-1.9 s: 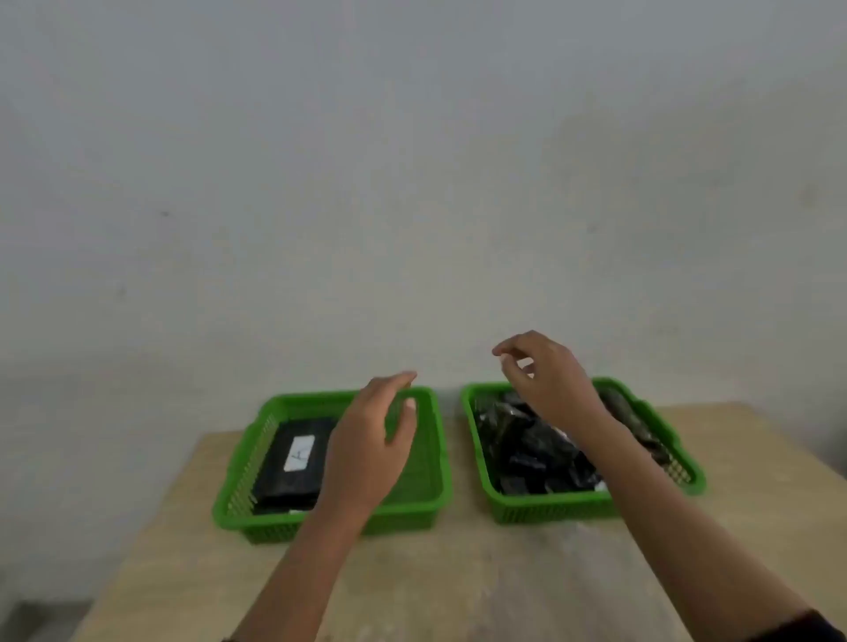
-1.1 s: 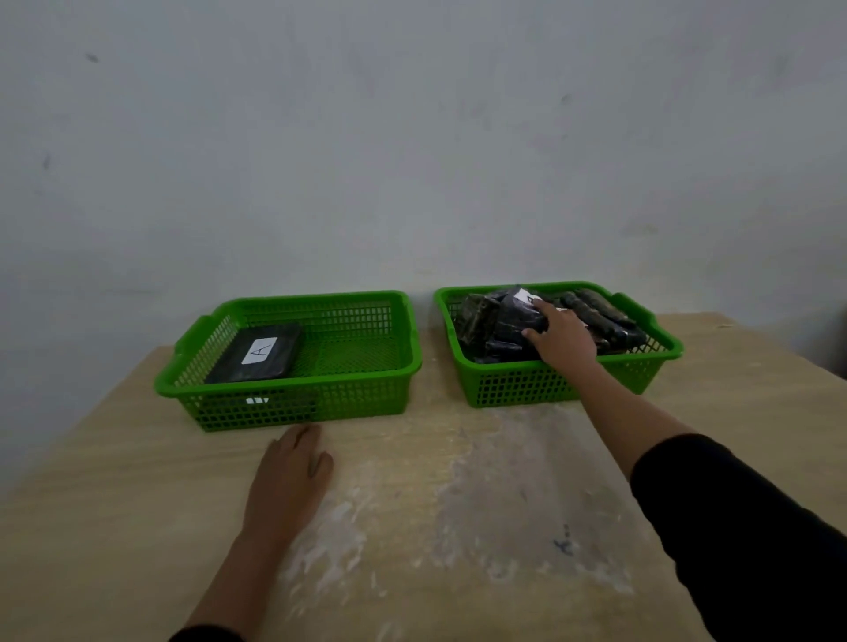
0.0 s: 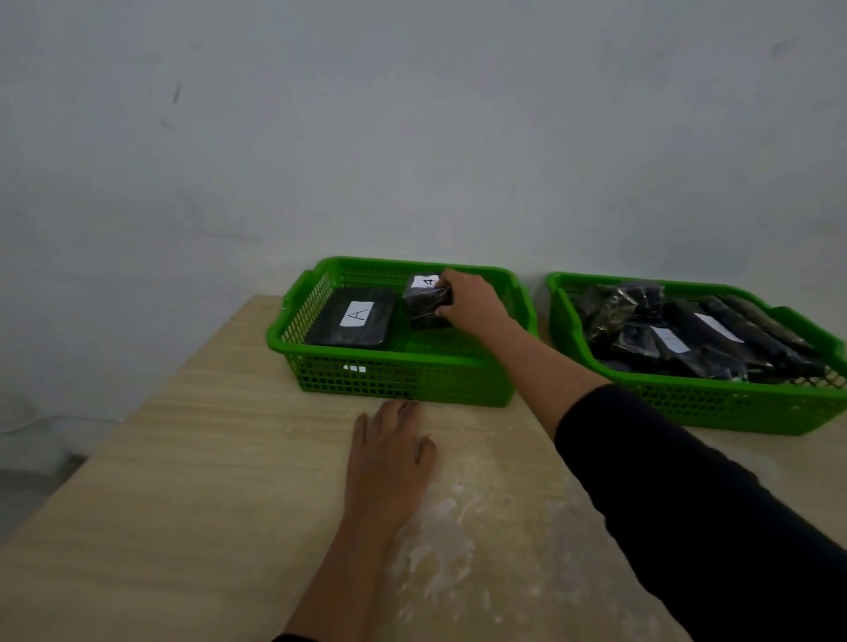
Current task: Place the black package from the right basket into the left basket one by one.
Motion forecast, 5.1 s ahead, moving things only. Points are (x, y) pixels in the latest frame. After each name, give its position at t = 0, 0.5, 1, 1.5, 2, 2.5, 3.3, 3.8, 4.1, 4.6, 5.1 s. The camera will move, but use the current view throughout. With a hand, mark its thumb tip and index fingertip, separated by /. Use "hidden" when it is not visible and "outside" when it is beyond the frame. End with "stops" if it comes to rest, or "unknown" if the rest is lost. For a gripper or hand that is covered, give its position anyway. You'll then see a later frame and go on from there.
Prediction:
narrow black wrapped package labeled A: (609, 312) (609, 312) (597, 314) (605, 326) (607, 322) (607, 317) (449, 335) (426, 319) (408, 328) stops
boxy black wrapped package labeled A: (637, 344) (637, 344) (637, 344) (637, 344) (637, 344) (637, 344) (637, 344) (637, 344) (637, 344) (637, 344) (621, 351)
right hand: (440, 310)/(441, 289) (431, 327)/(432, 276) (623, 311)/(621, 301) (608, 342)/(632, 318) (596, 327)/(625, 325) (592, 330)/(628, 298) (459, 328)/(443, 309) (420, 340)/(425, 298) (410, 347)/(396, 317) (410, 341)/(407, 314) (598, 342)/(615, 329)

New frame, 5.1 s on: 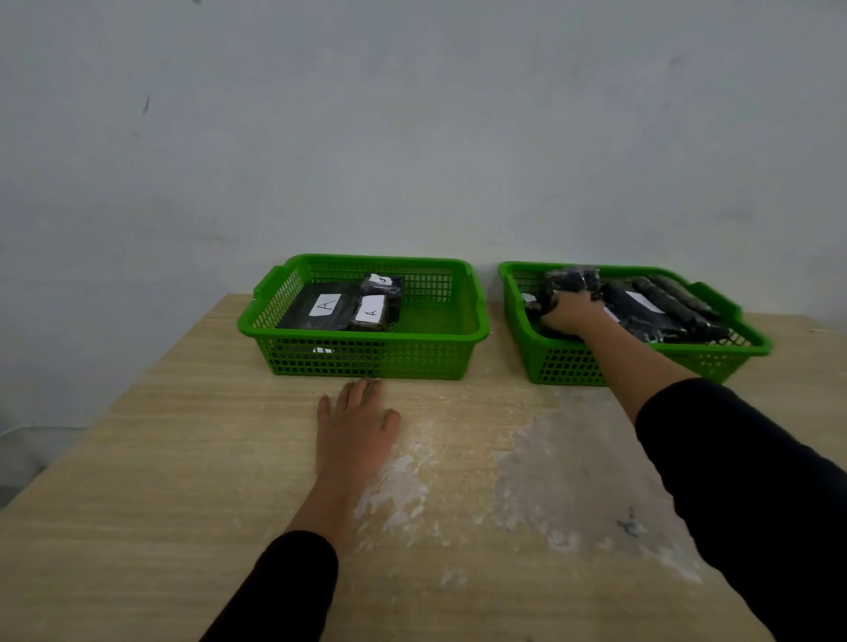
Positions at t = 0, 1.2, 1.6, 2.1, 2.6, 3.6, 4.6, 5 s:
boxy black wrapped package labeled A: (553, 322) (548, 306) (536, 263) (483, 271) (422, 268) (415, 292) (422, 289) (422, 289)
glossy black wrapped package with bold A label: (572, 281) (572, 281) (572, 281) (572, 281) (572, 281) (572, 281) (561, 294) (562, 306)
right hand: (541, 319)/(557, 308) (552, 258)/(561, 296) (559, 256)/(540, 267) (512, 246)/(480, 263) (430, 260)/(428, 271) (422, 303)/(436, 286) (569, 301)/(587, 278) (572, 316)/(593, 282)

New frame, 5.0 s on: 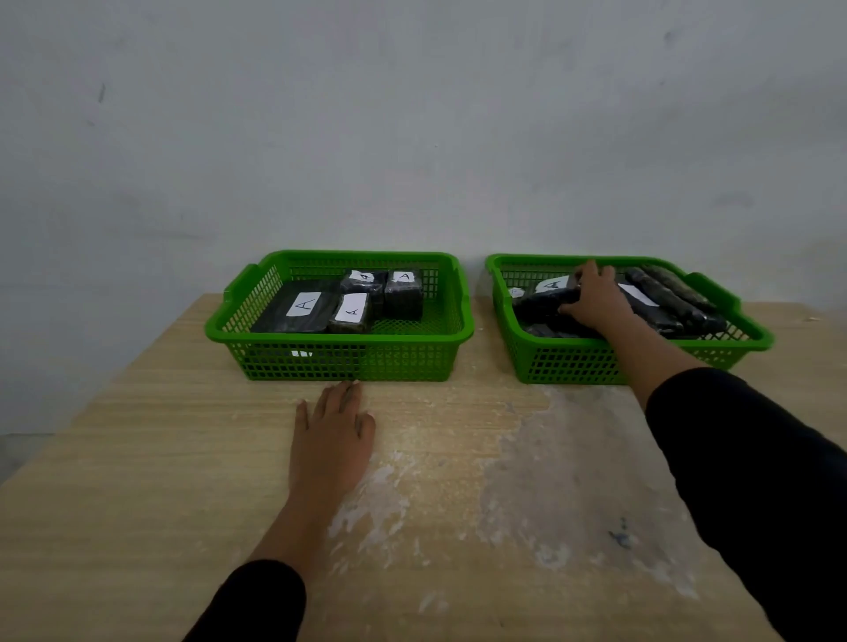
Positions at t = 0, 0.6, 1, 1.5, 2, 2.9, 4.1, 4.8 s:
glossy black wrapped package with bold A label: (553, 299) (489, 249) (392, 309) stops
slim black wrapped package with white label: (592, 311) (592, 311) (592, 311) (592, 311) (590, 311) (587, 309) (435, 279) (425, 317)
right hand: (563, 311)/(585, 274) (482, 249)/(502, 227) (371, 325)/(404, 299) (392, 332)/(394, 305) (557, 277)/(566, 280) (581, 328)/(607, 323) (435, 276)/(444, 263) (409, 330)/(413, 305)

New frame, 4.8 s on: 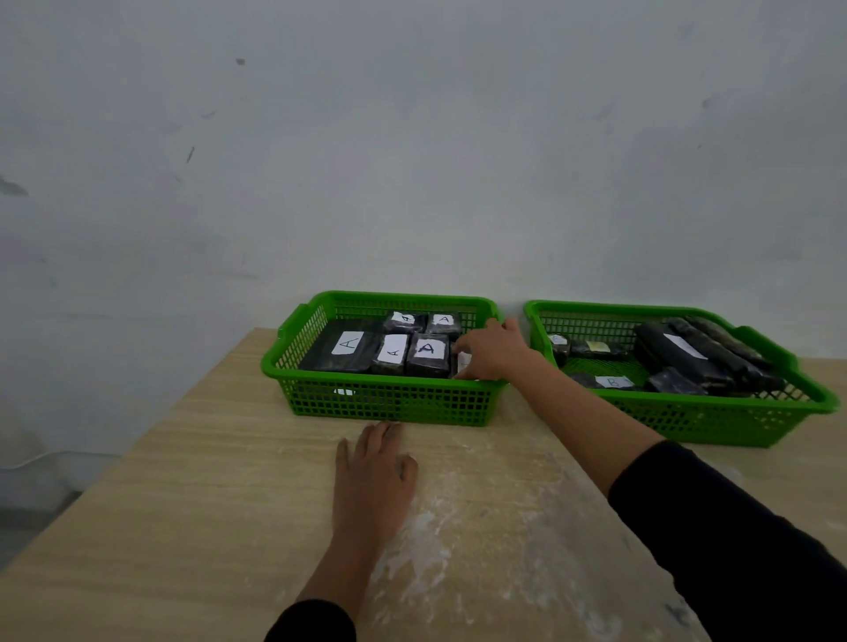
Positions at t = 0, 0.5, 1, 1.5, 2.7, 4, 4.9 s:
small black wrapped package with white label: (672, 381) (672, 381) (666, 382) (660, 384) (610, 366) (470, 326) (474, 329)
right hand: (450, 375)/(453, 350) (460, 371)/(466, 350) (596, 340)/(600, 342) (674, 384)/(673, 376) (613, 377)/(596, 347) (467, 337)/(478, 319) (591, 378)/(598, 392)

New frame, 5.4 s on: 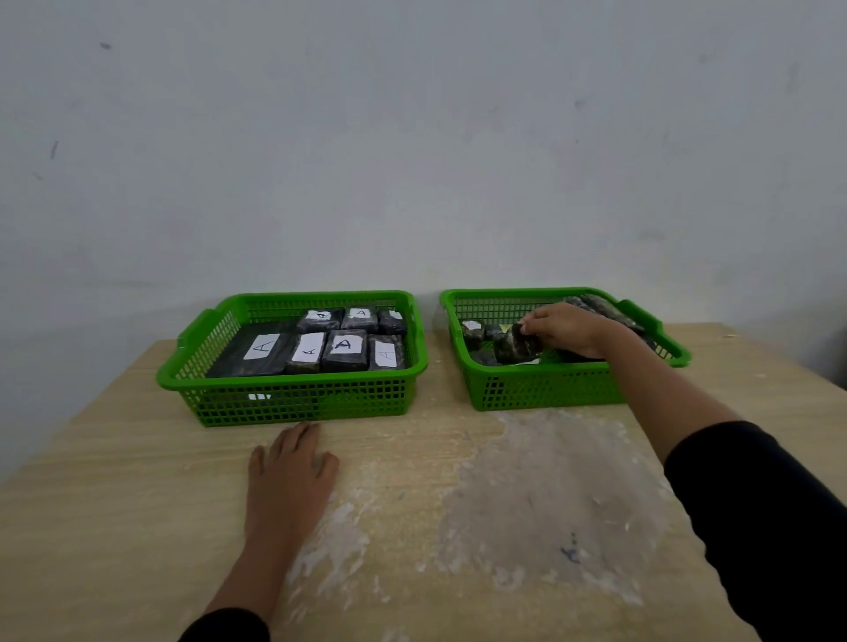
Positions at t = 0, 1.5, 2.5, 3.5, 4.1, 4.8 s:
small flat black wrapped package: (517, 344) (469, 337) (386, 333) hidden hidden hidden
tiny thin black wrapped package: (486, 359) (486, 359) (486, 359) (486, 359) (486, 359) (507, 363)
right hand: (523, 330)/(520, 339) (466, 361)/(469, 323) (403, 349)/(387, 310) (291, 358)/(279, 376) (468, 304)/(461, 312) (517, 360)/(509, 350)

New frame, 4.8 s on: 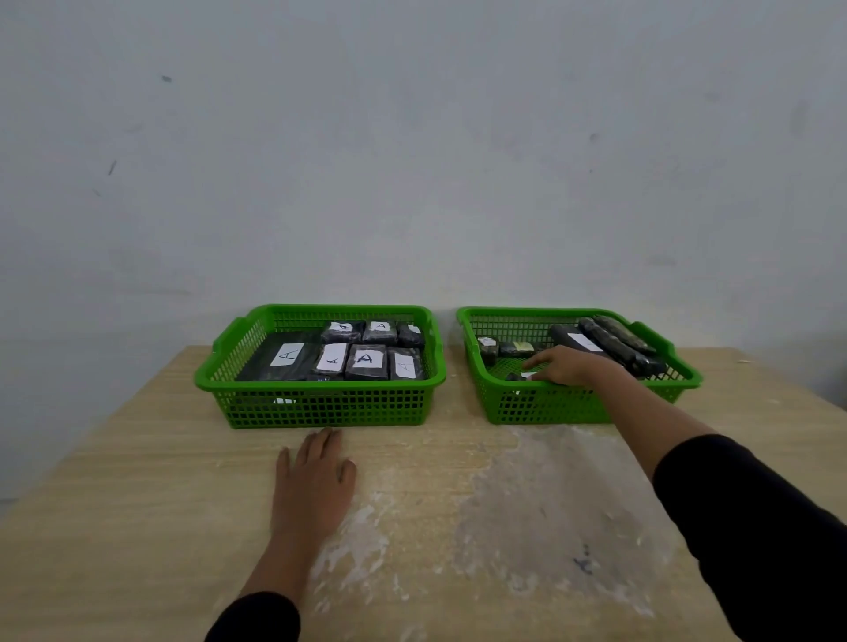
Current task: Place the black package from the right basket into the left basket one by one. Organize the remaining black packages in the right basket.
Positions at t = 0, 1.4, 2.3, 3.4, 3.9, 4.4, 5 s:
tiny thin black wrapped package: (524, 376) (375, 361) (362, 364) (359, 373) hidden hidden hidden
left hand: (345, 456)/(335, 422) (345, 454)/(337, 421) (344, 455)/(336, 422) (344, 455)/(337, 421) (345, 456)/(337, 423) (346, 457)/(337, 424) (445, 462)/(421, 424)
right hand: (532, 375)/(523, 367) (382, 366)/(390, 358) (369, 351)/(360, 353) (374, 359)/(352, 384) (400, 365)/(377, 383) (524, 342)/(513, 357) (587, 371)/(602, 350)

